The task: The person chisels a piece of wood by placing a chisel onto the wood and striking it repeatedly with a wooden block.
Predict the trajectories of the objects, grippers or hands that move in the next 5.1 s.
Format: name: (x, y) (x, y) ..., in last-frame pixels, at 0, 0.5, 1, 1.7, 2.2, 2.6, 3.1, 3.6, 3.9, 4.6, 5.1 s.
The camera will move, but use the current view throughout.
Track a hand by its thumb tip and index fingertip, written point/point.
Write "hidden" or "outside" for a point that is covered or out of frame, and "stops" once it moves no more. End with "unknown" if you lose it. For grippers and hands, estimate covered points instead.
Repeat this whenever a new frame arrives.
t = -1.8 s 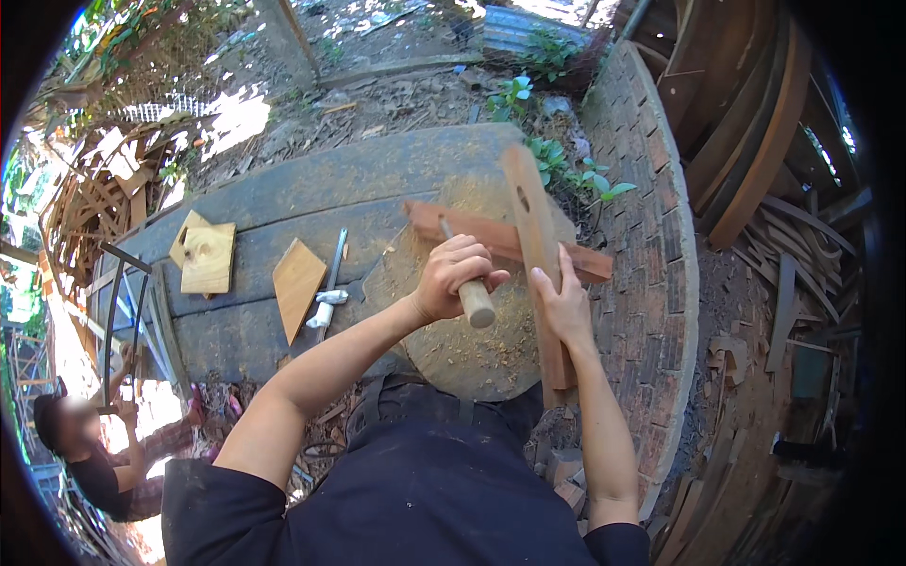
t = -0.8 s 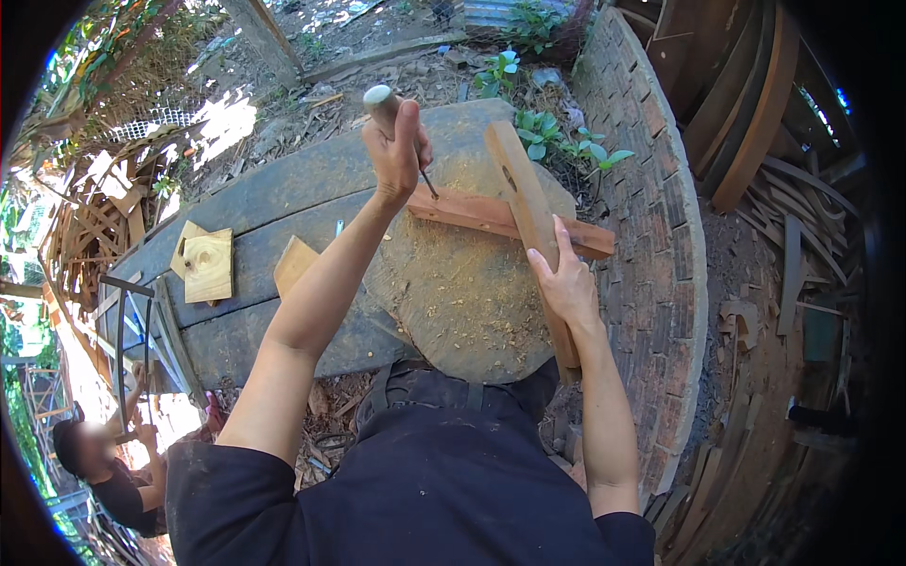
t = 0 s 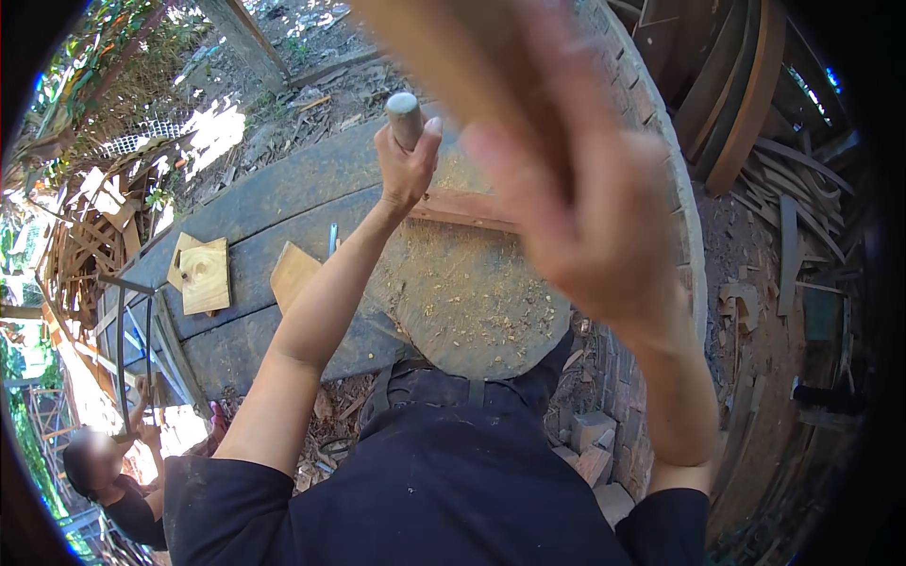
chisel with wooden handle: (408, 139) (407, 143) (346, 187) (412, 120) (415, 127) (442, 137) (457, 143) (456, 145) (480, 152) (479, 150) (498, 149)
long light-brown wooden block with slot: (503, 99) (487, 157) (547, 229) (544, 232) (540, 231) (542, 235) (542, 231) (543, 231) (567, 196) (538, 158) (566, 238)
left hand: (439, 122)/(432, 134) (439, 125)/(438, 128) (310, 156)/(322, 171) (399, 55)/(414, 70) (443, 79)/(431, 114) (477, 115)/(454, 136) (504, 132)/(481, 143) (500, 157)/(490, 157) (513, 163)/(495, 164) (506, 161)/(501, 158) (536, 148)/(528, 139)
right hand: (499, 148)/(531, 18) (495, 179)/(512, 100) (541, 252)/(568, 213) (540, 253)/(565, 211) (536, 254)/(563, 213) (538, 253)/(565, 213) (537, 254)/(564, 214) (538, 254)/(565, 215) (574, 212)/(598, 171) (557, 199)/(576, 136) (564, 232)/(581, 210)

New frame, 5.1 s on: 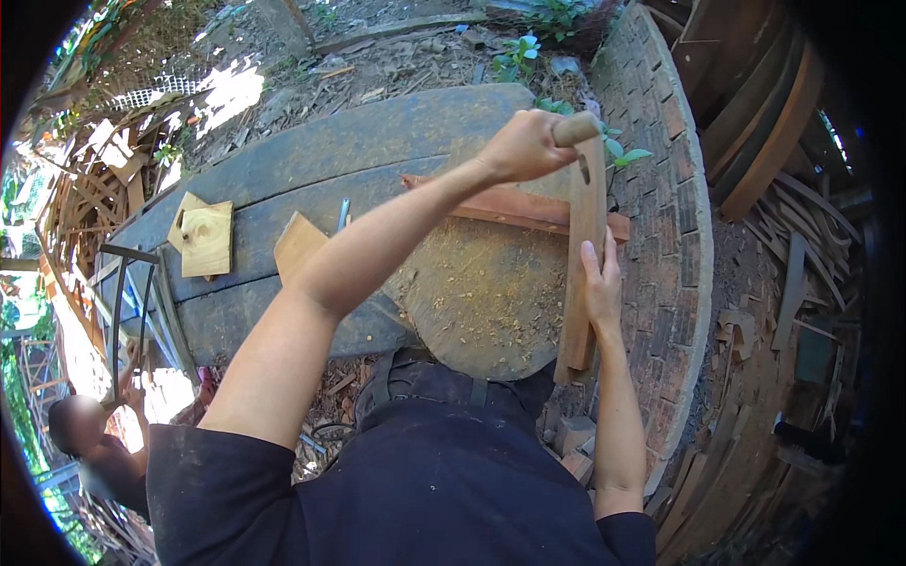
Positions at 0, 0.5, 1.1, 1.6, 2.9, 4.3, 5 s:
chisel with wooden handle: (531, 147) (485, 114) (346, 196) (378, 141) (391, 147) (356, 170) (451, 143)
long light-brown wooden block with slot: (586, 248) (579, 235) (570, 230) (571, 231) (656, 159) (578, 234) (576, 235)
left hand: (571, 153)/(563, 142) (525, 89)/(514, 91) (302, 162)/(312, 171) (366, 84)/(350, 100) (399, 97)/(376, 104) (304, 124)/(323, 141) (490, 114)/(466, 143)
right hand: (586, 242)/(604, 221) (575, 239)/(604, 214) (564, 234)/(596, 207) (564, 236)/(596, 208) (622, 143)/(674, 37) (570, 251)/(601, 215) (568, 252)/(599, 218)

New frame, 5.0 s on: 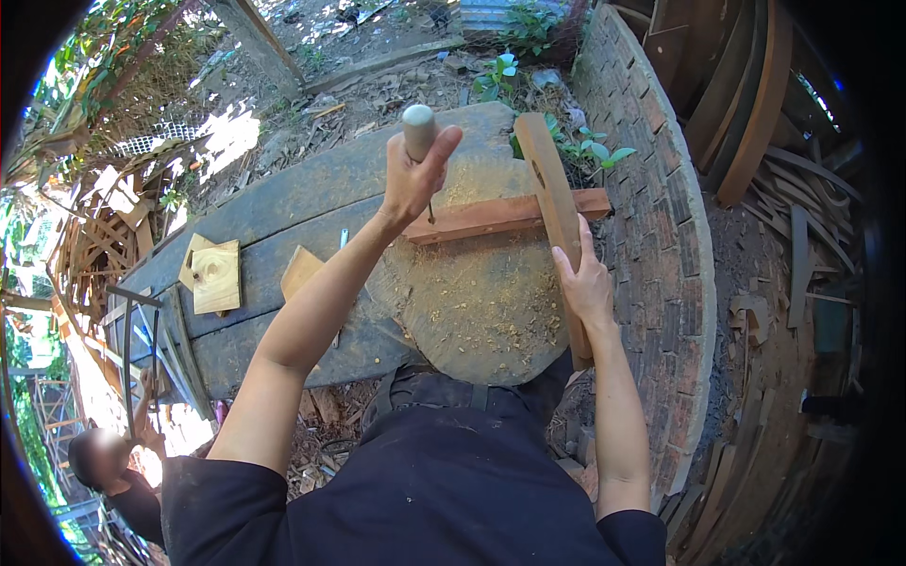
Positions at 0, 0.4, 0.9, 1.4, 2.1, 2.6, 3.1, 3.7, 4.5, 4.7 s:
chisel with wooden handle: (422, 158) (434, 164) (374, 163) (384, 152) (459, 165) (493, 169) (490, 143) (370, 152) (417, 163) (430, 160)
long light-brown wooden block with slot: (562, 233) (562, 236) (563, 235) (561, 233) (539, 140) (586, 207) (564, 226) (554, 223) (533, 236) (531, 234)
reddish wood piece: (505, 214) (505, 214) (505, 214) (505, 214) (505, 214) (505, 214) (491, 212) (493, 224) (469, 223) (469, 223)
left hand: (452, 126)/(437, 156) (469, 147)/(454, 167) (371, 117)/(380, 154) (392, 108)/(392, 132) (493, 138)/(475, 129) (524, 153)/(509, 144) (523, 132)/(514, 124) (404, 112)/(395, 131) (467, 183)/(454, 175) (465, 119)/(447, 135)
right hand: (557, 252)/(583, 214) (558, 256)/(584, 218) (558, 255)/(585, 217) (558, 253)/(584, 216) (546, 161)/(559, 80) (585, 206)/(598, 175) (560, 232)/(581, 198) (548, 236)/(575, 199) (530, 250)/(552, 206) (527, 251)/(551, 208)

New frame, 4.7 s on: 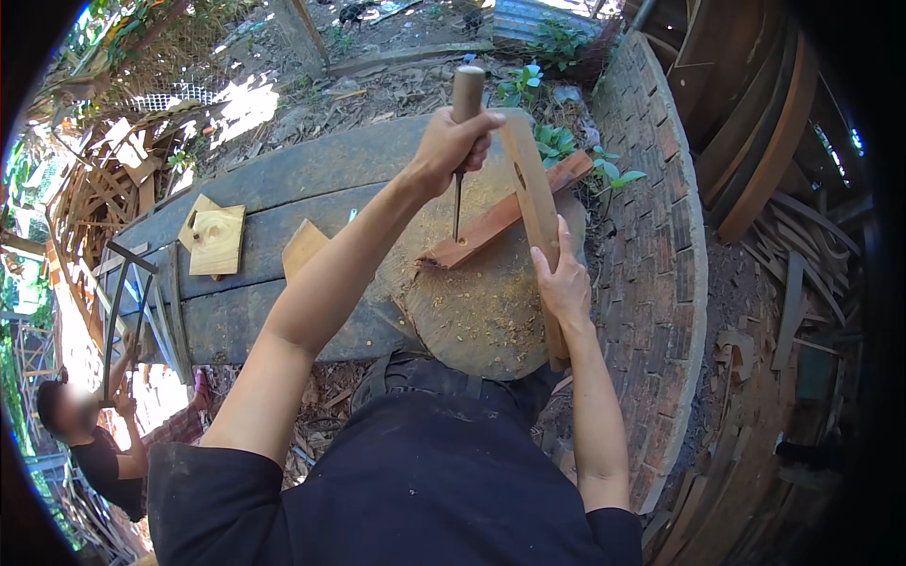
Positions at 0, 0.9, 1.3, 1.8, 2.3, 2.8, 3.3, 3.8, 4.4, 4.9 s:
chisel with wooden handle: (462, 149) (516, 185) (485, 170) (491, 183) (466, 184) (487, 182) (504, 187) (496, 292) (407, 148) (452, 193)
long light-brown wooden block with slot: (542, 236) (543, 239) (543, 236) (541, 232) (540, 231) (634, 144) (554, 165) (533, 224) stops
left hand: (501, 115)/(481, 127) (560, 181)/(537, 191) (501, 124)/(503, 177) (500, 166)/(498, 184) (497, 179)/(485, 177) (513, 181)/(495, 169) (536, 195)/(514, 167) (524, 328)/(523, 299) (395, 85)/(405, 102) (516, 204)/(495, 185)
right hand: (536, 252)/(564, 214) (535, 253)/(564, 217) (537, 252)/(564, 217) (536, 252)/(564, 217) (534, 254)/(563, 218) (622, 183)/(656, 110) (586, 229)/(612, 148) (530, 238)/(554, 203) stops

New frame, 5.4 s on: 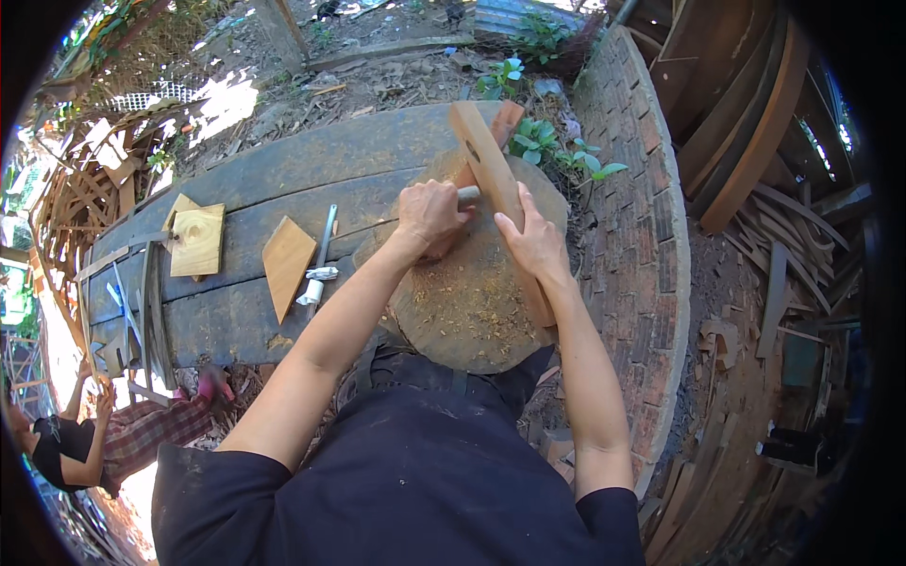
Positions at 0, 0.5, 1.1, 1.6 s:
chisel with wooden handle: (432, 204) (442, 141) (454, 147) (470, 140)
long light-brown wooden block with slot: (505, 209) (502, 210) (504, 211) (576, 146)
left hand: (469, 209)/(444, 202) (483, 81)/(461, 108) (495, 96)/(476, 109) (508, 112)/(486, 110)
right hand: (502, 216)/(526, 184) (498, 223)/(525, 186) (496, 224)/(523, 187) (572, 135)/(586, 108)

